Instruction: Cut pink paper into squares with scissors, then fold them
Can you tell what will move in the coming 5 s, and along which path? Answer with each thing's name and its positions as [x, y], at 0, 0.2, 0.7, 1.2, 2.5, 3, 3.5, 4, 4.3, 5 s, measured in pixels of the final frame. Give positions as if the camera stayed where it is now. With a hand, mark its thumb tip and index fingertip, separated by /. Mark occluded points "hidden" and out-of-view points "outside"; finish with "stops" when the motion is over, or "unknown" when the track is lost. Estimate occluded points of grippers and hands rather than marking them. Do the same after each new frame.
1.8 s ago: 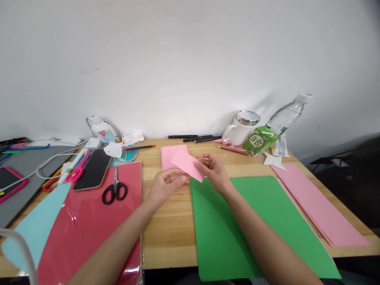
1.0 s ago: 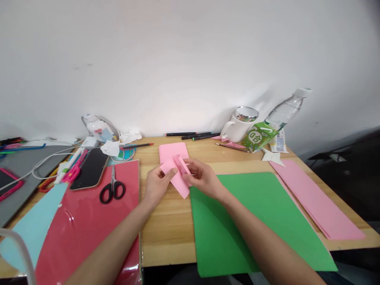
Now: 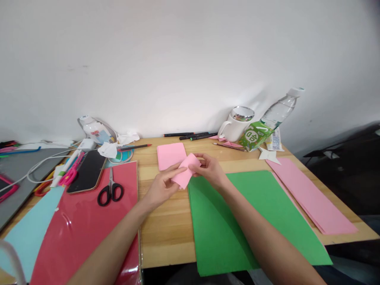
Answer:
pink paper square: [186, 171] [186, 176] [181, 181] [181, 182] [181, 185] [181, 187] [181, 189] [182, 184] stops
left hand: [182, 183]/[189, 168] [179, 171]/[183, 164] [180, 171]/[182, 175] [181, 173]/[181, 175] [180, 172]/[180, 174] [180, 173]/[177, 180] [181, 174]/[178, 181] [187, 181]/[188, 181] [187, 181]/[189, 178] [188, 187]/[189, 180]
right hand: [189, 166]/[191, 157] [188, 171]/[190, 155] [184, 172]/[186, 170] [184, 171]/[185, 173] [184, 174]/[186, 177] [182, 176]/[190, 179] [183, 174]/[188, 179] [185, 169]/[191, 174] stops

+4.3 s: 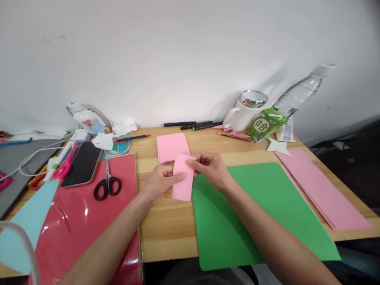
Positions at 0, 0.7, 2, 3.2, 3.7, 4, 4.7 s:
pink paper square: [183, 177] [183, 176] [183, 173] [186, 176] [187, 179] [186, 193] [187, 192]
left hand: [188, 175]/[190, 172] [189, 181]/[190, 173] [189, 179]/[189, 171] [185, 172]/[173, 184] [187, 176]/[173, 188] [190, 185]/[171, 193] [189, 187]/[172, 196]
right hand: [185, 162]/[193, 168] [186, 161]/[194, 168] [189, 161]/[194, 164] [186, 177]/[188, 163] [187, 175]/[187, 157] [188, 184]/[183, 173] [201, 168]/[199, 163]

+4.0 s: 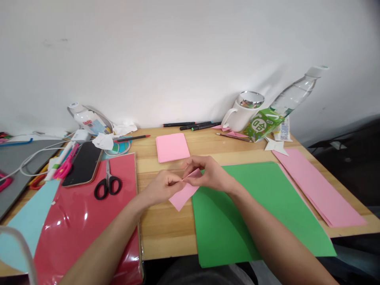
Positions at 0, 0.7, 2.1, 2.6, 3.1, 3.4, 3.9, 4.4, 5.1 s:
pink paper square: [185, 192] [187, 191] [193, 154] [179, 161] [197, 166] [208, 154] [211, 149] stops
pink paper square: [172, 146] [172, 146] [172, 146] [172, 146] [172, 146] [172, 146] [170, 146] [183, 149] [182, 159]
left hand: [189, 184]/[170, 191] [188, 185]/[172, 194] [180, 168]/[169, 145] [182, 169]/[170, 145] [188, 180]/[182, 151] [166, 162]/[167, 150] [162, 161]/[170, 154] [174, 166]/[174, 152] [182, 169]/[176, 156]
right hand: [187, 183]/[182, 172] [200, 168]/[197, 163] [201, 147]/[200, 146] [187, 164]/[184, 155] [198, 148]/[198, 153] [212, 141]/[219, 136] [224, 139]/[219, 133] [189, 166]/[188, 151] [187, 159]/[193, 155]

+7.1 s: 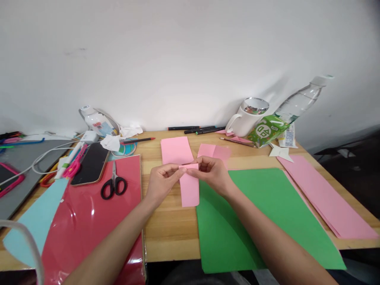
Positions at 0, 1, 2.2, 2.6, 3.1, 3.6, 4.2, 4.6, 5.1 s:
pink paper square: [189, 185] [190, 185] [190, 185] [189, 183] [185, 179] [181, 171] [188, 178] [193, 184] [180, 170]
left hand: [188, 170]/[187, 171] [185, 169]/[184, 173] [180, 166]/[180, 173] [178, 166]/[179, 172] [174, 162]/[175, 166] [169, 158]/[169, 161] [182, 168]/[178, 171] [186, 171]/[184, 175] [170, 159]/[168, 162]
right hand: [187, 172]/[192, 171] [192, 166]/[193, 170] [189, 173]/[195, 179] [188, 177]/[195, 181] [187, 175]/[194, 183] [187, 171]/[191, 178] [192, 169]/[191, 173] [192, 171]/[191, 175] [204, 155]/[203, 158]

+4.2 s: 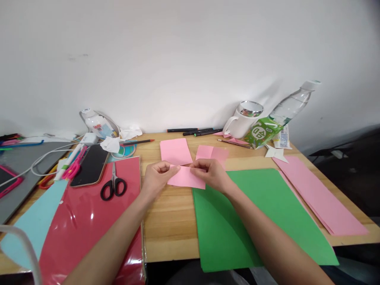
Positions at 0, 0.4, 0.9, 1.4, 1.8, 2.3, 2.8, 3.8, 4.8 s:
pink paper square: [186, 177] [191, 184] [178, 169] [183, 159] [180, 162] [182, 171] [185, 171] [189, 173] [185, 180]
left hand: [181, 169]/[177, 172] [185, 171]/[183, 175] [169, 160]/[167, 163] [179, 164]/[180, 164] [179, 164]/[176, 171] [183, 169]/[175, 177] [182, 170]/[178, 174] [177, 176]/[189, 165] [184, 170]/[184, 169]
right hand: [191, 170]/[189, 174] [191, 171]/[190, 175] [203, 156]/[202, 159] [192, 161]/[192, 157] [188, 167]/[184, 158] [179, 181]/[177, 159] [183, 177]/[180, 165] [200, 153]/[193, 155] [185, 170]/[188, 173]

